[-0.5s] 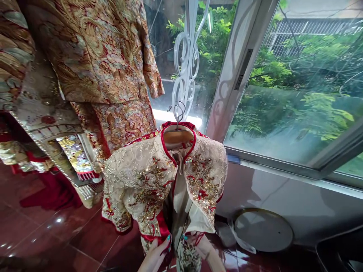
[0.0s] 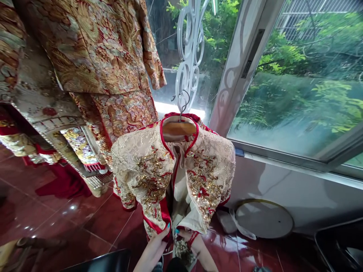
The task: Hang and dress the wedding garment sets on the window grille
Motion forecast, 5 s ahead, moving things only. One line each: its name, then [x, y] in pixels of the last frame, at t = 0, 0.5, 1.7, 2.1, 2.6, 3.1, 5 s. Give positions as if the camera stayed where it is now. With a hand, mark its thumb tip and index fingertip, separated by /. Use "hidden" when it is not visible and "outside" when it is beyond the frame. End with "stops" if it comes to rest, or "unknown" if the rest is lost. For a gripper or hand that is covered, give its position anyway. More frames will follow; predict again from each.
cream embroidered jacket with red trim: [173, 175] [173, 174] [175, 174] [176, 173] [177, 172] stops
left hand: [169, 227]/[170, 222] [171, 225]/[170, 223] [168, 227]/[167, 227] [168, 229]/[166, 228] [168, 230]/[165, 230] [164, 230]/[163, 227] [169, 231]/[165, 230]

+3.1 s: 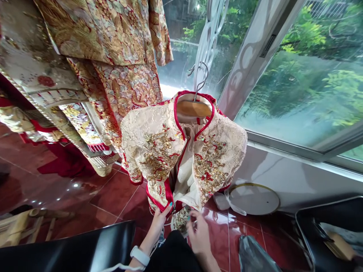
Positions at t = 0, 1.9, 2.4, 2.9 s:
right hand: [191, 218]/[189, 213] [176, 204]/[175, 212] [182, 198]/[177, 206] [178, 197]/[175, 203]

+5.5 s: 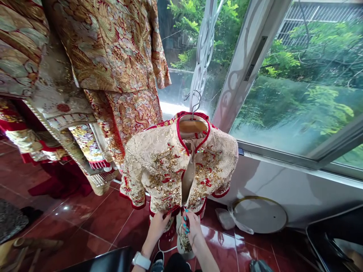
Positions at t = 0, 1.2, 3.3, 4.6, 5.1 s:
cream embroidered jacket with red trim: [181, 166] [181, 165] [182, 170] [175, 173] [173, 180]
left hand: [173, 214]/[172, 216] [176, 208]/[180, 208] [130, 197]/[129, 200] unknown
right hand: [185, 210]/[186, 219] [179, 209]/[178, 214] [232, 144]/[235, 141] [205, 176]/[203, 179] unknown

